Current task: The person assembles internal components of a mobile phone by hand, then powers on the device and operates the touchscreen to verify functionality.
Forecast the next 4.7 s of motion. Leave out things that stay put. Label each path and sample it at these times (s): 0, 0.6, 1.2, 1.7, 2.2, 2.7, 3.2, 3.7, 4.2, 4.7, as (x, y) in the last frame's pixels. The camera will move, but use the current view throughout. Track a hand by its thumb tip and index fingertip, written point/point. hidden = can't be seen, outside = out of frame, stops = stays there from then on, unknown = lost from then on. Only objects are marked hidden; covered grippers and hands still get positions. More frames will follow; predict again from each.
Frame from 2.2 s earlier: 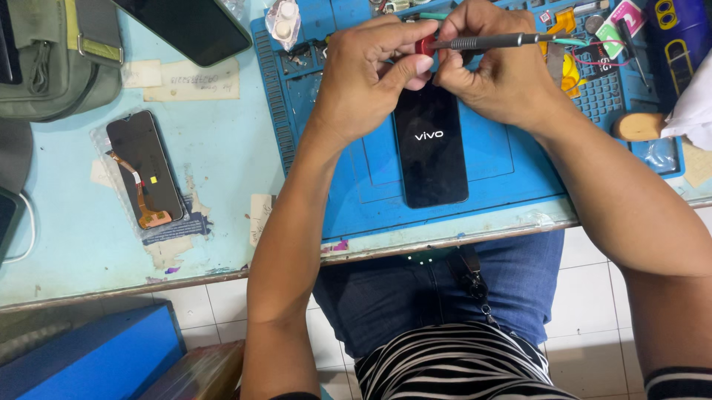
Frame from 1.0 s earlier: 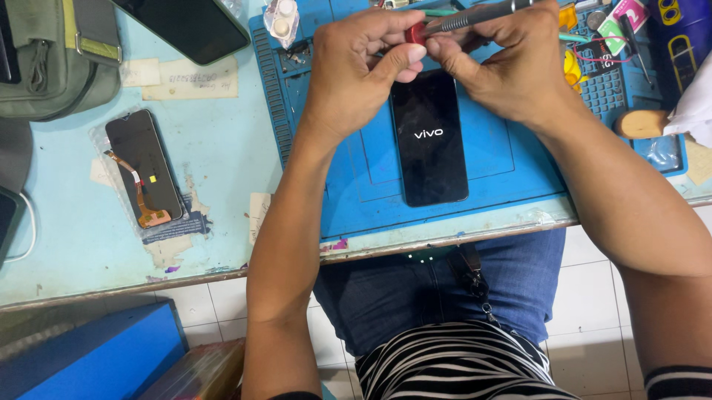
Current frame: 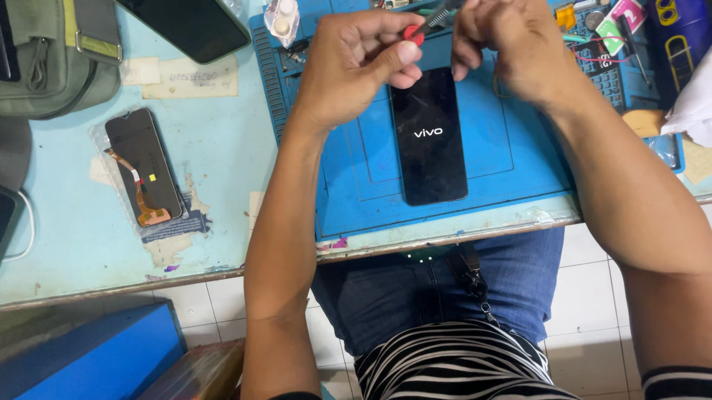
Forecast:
silver precision screwdriver with red cap: (441, 16) (413, 0) (424, 1) (431, 7) (440, 14) (431, 25) (442, 25) (453, 25) (410, 2) (411, 26)
left hand: (414, 45)/(421, 19) (386, 26)/(382, 0) (382, 20)/outside (390, 28)/(384, 7) (402, 33)/(395, 8) (411, 36)/(404, 27) (410, 32)/(399, 29) (409, 23)/(403, 22) (404, 26)/(395, 3) (417, 29)/(415, 17)

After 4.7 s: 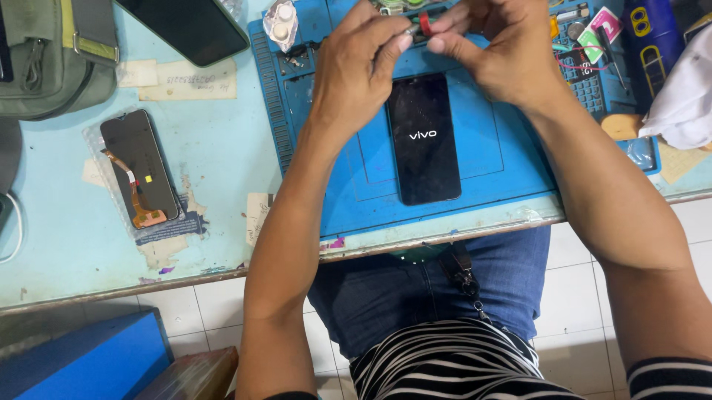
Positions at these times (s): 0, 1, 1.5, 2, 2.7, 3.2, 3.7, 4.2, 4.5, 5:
silver precision screwdriver with red cap: (403, 33) (387, 50) (393, 47) (387, 54) (387, 53) (387, 51) (382, 55) (376, 59) (380, 66) (373, 65)
left hand: (409, 36)/(407, 25) (412, 41)/(412, 35) (412, 44)/(413, 36) (405, 54)/(408, 39) (398, 51)/(403, 43) (397, 48)/(404, 40) (398, 54)/(401, 43) (392, 65)/(391, 54) (398, 68)/(393, 61) (375, 75)/(373, 61)
right hand: (432, 45)/(440, 15) (427, 46)/(427, 29) (432, 44)/(429, 31) (432, 39)/(431, 29) (441, 27)/(443, 41) (436, 37)/(441, 49) (436, 37)/(440, 40) (458, 18)/(479, 13) (445, 43)/(466, 49) (440, 62)/(447, 61)

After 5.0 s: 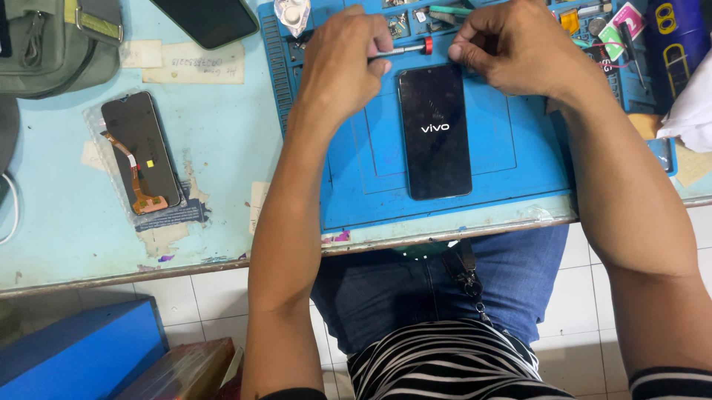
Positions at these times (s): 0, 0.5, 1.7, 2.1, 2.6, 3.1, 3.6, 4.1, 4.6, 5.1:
silver precision screwdriver with red cap: (384, 53) (395, 54) (397, 46) (399, 46) (401, 48) (398, 39) (400, 36) (399, 41) (400, 34) (403, 34)
left hand: (385, 63)/(384, 49) (390, 54)/(385, 51) (354, 56)/(360, 54) (352, 57)/(359, 57) (355, 56)/(363, 55) (394, 52)/(393, 36) (404, 50)/(400, 31) (410, 68)/(400, 34) (408, 45)/(400, 30) (410, 46)/(402, 32)
right hand: (453, 53)/(460, 51) (448, 50)/(453, 38) (455, 48)/(457, 29) (453, 46)/(456, 26) (451, 43)/(454, 22) (446, 39)/(451, 16) (446, 50)/(451, 21) (441, 62)/(449, 23) (440, 95)/(437, 66) (446, 61)/(455, 25)

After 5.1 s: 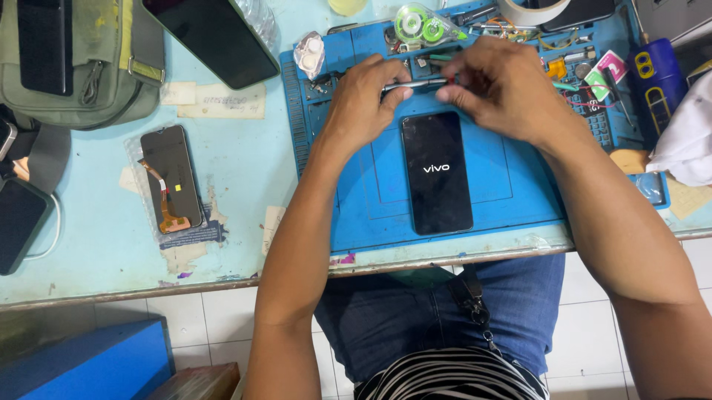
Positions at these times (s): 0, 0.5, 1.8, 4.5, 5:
left hand: (410, 94)/(403, 83) (410, 93)/(402, 84) (394, 103)/(391, 90) unknown
right hand: (440, 107)/(448, 77) (440, 90)/(449, 77) (440, 97)/(448, 80) unknown

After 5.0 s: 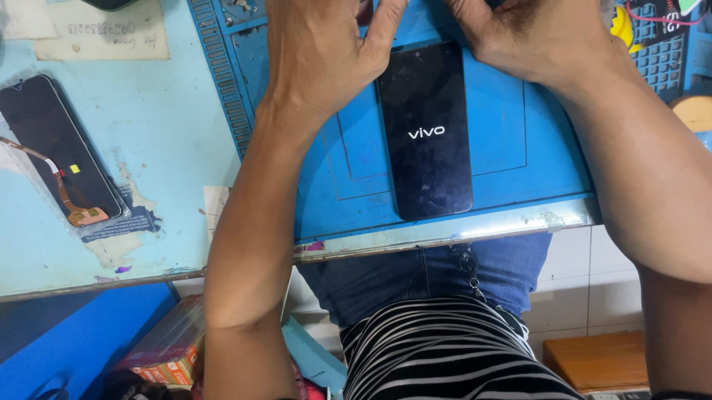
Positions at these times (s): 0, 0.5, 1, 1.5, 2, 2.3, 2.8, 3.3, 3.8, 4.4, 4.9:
left hand: outside/(381, 7) outside outside outside outside outside outside outside outside outside outside

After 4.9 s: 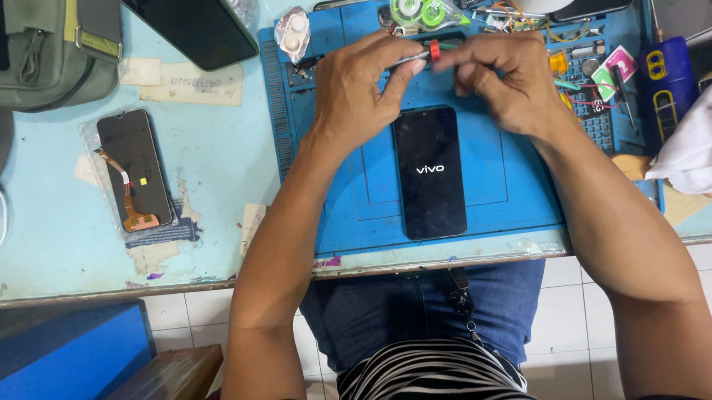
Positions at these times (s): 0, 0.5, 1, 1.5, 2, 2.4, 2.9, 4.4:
silver precision screwdriver with red cap: (397, 62) (399, 64) (400, 72) (395, 66) (398, 70) (399, 70) (410, 67) (452, 59)
left hand: (421, 61)/(417, 51) (423, 64)/(419, 53) (426, 70)/(423, 60) (421, 64)/(418, 55) (427, 67)/(424, 54) (425, 70)/(421, 57) (422, 73)/(429, 50) (430, 84)/(434, 53)
right hand: (459, 68)/(439, 59) (457, 66)/(440, 52) (457, 61)/(443, 51) (450, 75)/(434, 60) (454, 78)/(439, 54) (455, 76)/(440, 52) (446, 66)/(455, 36) (447, 74)/(447, 68)

